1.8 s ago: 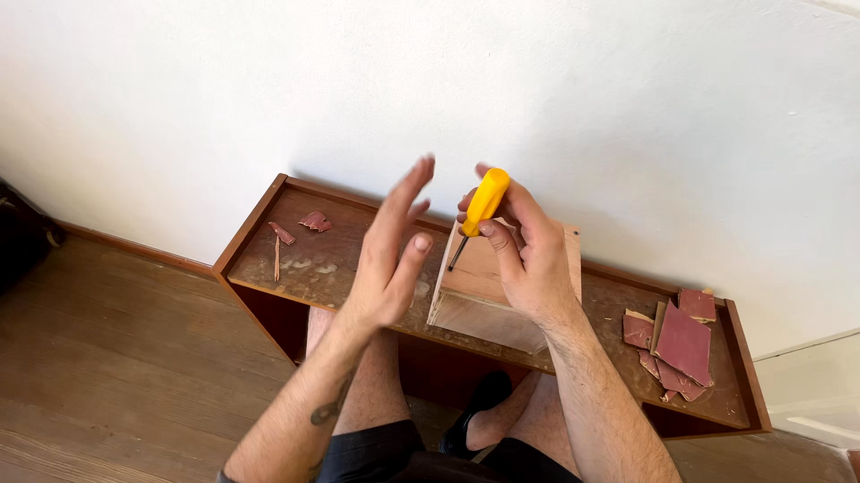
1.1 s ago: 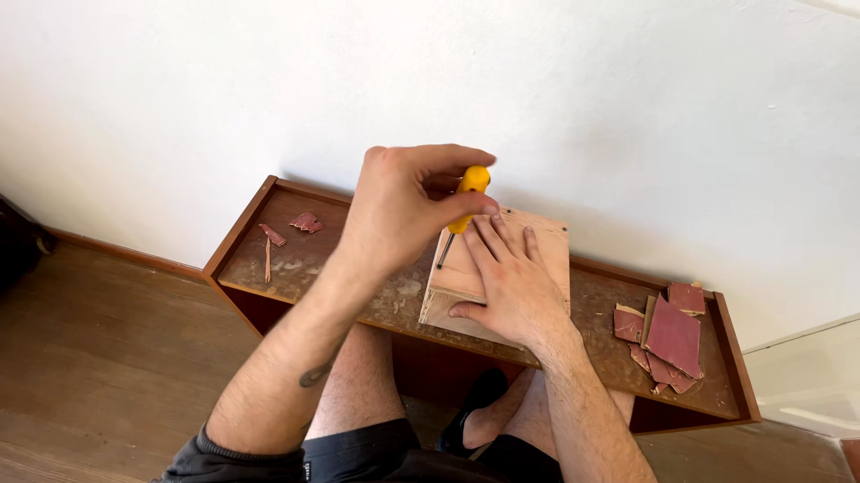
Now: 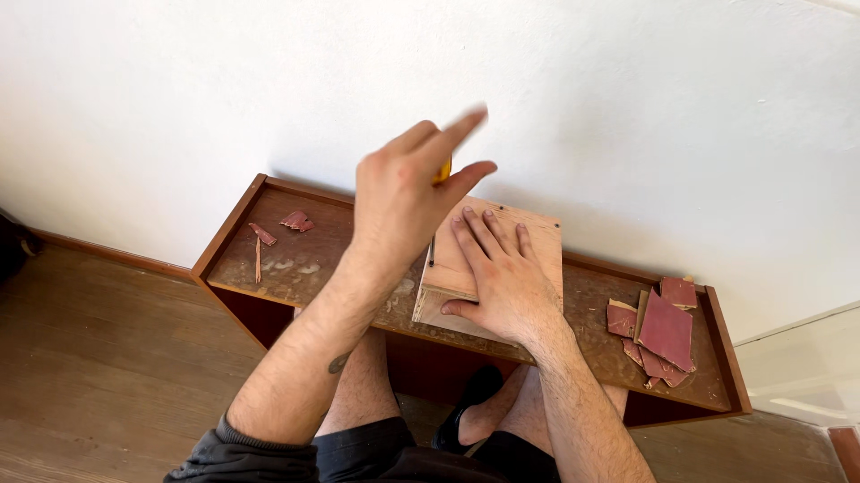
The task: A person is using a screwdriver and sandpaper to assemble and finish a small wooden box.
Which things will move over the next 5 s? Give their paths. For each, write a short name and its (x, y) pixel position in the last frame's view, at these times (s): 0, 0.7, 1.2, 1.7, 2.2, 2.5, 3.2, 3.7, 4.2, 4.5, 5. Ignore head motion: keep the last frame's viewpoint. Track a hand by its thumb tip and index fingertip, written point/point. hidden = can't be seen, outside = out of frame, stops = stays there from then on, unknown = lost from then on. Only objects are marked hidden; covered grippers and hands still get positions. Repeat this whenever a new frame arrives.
yellow-handled screwdriver: (439, 188) (480, 171) (450, 203) (440, 219) (450, 213) (435, 252) (451, 210) (459, 208) (453, 208) stops
left hand: (494, 169)/(479, 96) (487, 171)/(512, 152) (498, 202)/(475, 169) (448, 202)/(522, 160) (503, 220)/(462, 191) (512, 181)/(505, 191) (491, 218)/(510, 170) (487, 199)/(535, 154) (481, 203)/(503, 153) (443, 187)/(501, 187) (438, 198)/(508, 184)

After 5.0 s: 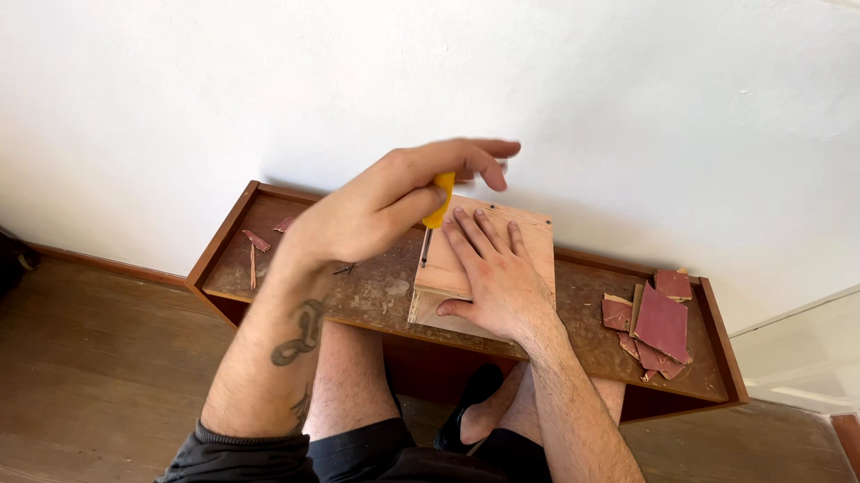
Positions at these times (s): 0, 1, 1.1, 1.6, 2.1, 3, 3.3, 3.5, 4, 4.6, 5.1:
yellow-handled screwdriver: (437, 211) (449, 207) (449, 208) (453, 208) (450, 203) (421, 196) (310, 189) (286, 242) (283, 267) (614, 298) (560, 288)
dark screw: (422, 263) (425, 262) (425, 261) (427, 260) (426, 261) (422, 255) (384, 243) (351, 257) (357, 270) (365, 285) (365, 285)
left hand: (422, 197)/(491, 181) (452, 174)/(507, 146) (462, 180)/(515, 151) (463, 176)/(508, 147) (445, 168)/(495, 141) (423, 205)/(454, 168) (327, 144)/(299, 105) (269, 190)/(280, 171) (252, 248)/(240, 222) (546, 471)/(539, 415) unknown
right hand: (438, 310)/(447, 222) (437, 311)/(448, 223) (435, 310)/(448, 224) (438, 310)/(448, 222) (435, 310)/(446, 221) (420, 262)/(420, 264) (388, 234)/(382, 238) (345, 248)/(340, 246) (308, 245)/(311, 238) (629, 305)/(616, 291) (576, 305)/(580, 286)

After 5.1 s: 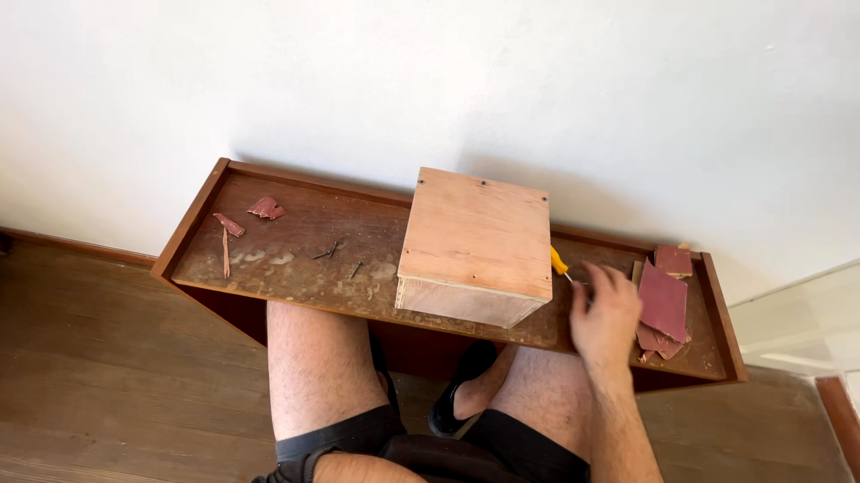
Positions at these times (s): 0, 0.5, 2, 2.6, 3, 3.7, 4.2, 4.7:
small wooden box: (476, 246) (476, 246) (476, 245) (487, 274) (493, 275) (491, 274) (491, 274) (483, 281)
large maroon sandpaper sheet: (662, 301) (665, 298) (520, 292) (567, 302) (530, 325) (481, 330) (482, 325) (464, 248)
right hand: (581, 284)/(585, 263) (663, 304)/(702, 295) (506, 308)/(489, 292) (526, 328)/(527, 279) (498, 351)/(485, 302) (468, 377)/(442, 320) (500, 372)/(464, 318) (542, 280)/(561, 190)

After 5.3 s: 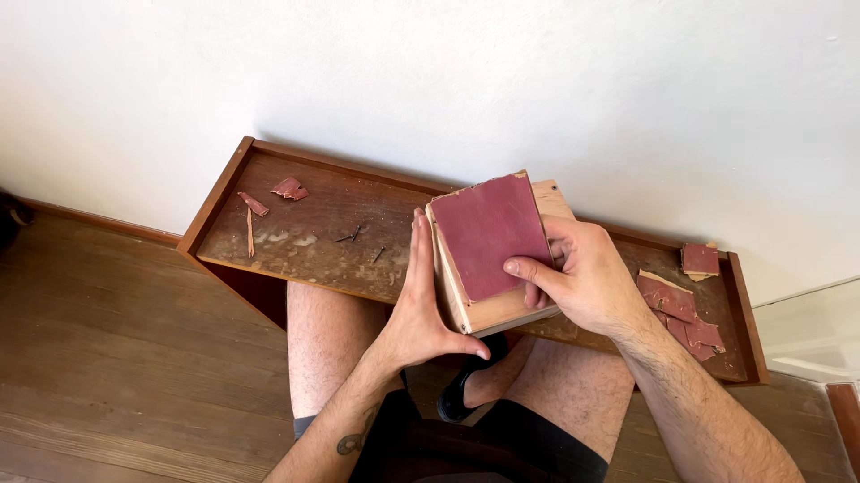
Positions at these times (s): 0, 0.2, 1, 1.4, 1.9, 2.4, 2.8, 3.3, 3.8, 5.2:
large maroon sandpaper sheet: (492, 235) (492, 236) (485, 241) (480, 244) (481, 247) (480, 250) (475, 253) (487, 249) (493, 239) (506, 282)
left hand: (495, 365)/(423, 214) (494, 352)/(419, 213) (494, 346)/(421, 214) (494, 347)/(433, 215) (495, 348)/(434, 216) (494, 347)/(434, 214) (491, 348)/(433, 217) (493, 346)/(432, 216) (493, 349)/(431, 213) (448, 319)/(415, 214)
right hand: (505, 264)/(511, 260) (506, 264)/(510, 260) (503, 268)/(502, 259) (503, 268)/(504, 260) (505, 268)/(504, 262) (510, 268)/(509, 267) (509, 268)/(509, 266) (510, 268)/(508, 258) (516, 269)/(519, 269) (517, 327)/(472, 290)

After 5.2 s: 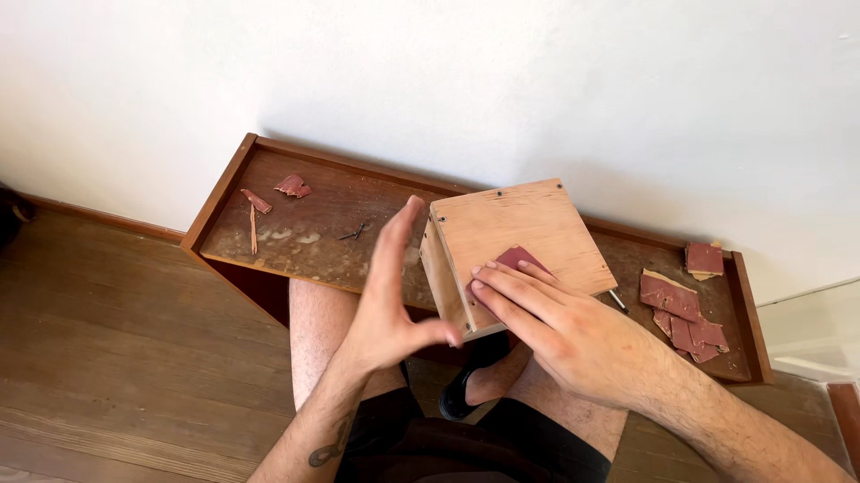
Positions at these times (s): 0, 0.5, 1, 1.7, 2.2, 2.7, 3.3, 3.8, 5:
large maroon sandpaper sheet: (513, 282) (516, 285) (517, 287) (520, 294) (522, 294) (518, 293) (594, 296) (593, 295) (599, 288)
left hand: (456, 319)/(423, 213) (485, 348)/(421, 210) stops
right hand: (524, 327)/(479, 289) (538, 334)/(481, 308) (544, 334)/(484, 307) (546, 336)/(484, 307) (544, 337)/(487, 308) (543, 338)/(484, 308) (621, 343)/(558, 298) (631, 345)/(558, 299) (620, 339)/(556, 295)

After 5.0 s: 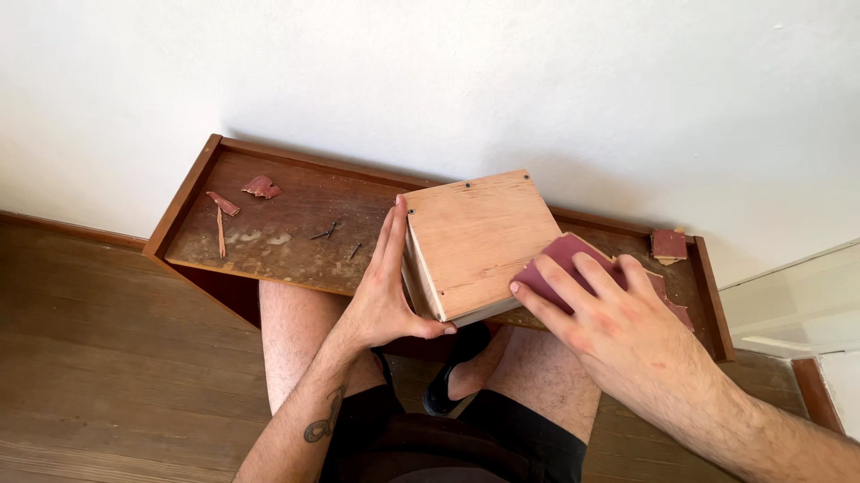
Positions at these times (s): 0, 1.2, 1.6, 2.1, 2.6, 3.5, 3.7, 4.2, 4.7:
large maroon sandpaper sheet: (563, 272) (568, 276) (635, 247) (615, 260) (613, 262) (600, 254) (596, 254) (593, 301) (593, 310)
right hand: (585, 321)/(522, 281) (591, 316)/(529, 278) (644, 300)/(589, 247) (643, 304)/(577, 254) (639, 299)/(582, 250) (626, 290)/(576, 248) (613, 283)/(570, 250) (597, 295)/(565, 251) (595, 300)/(570, 256)

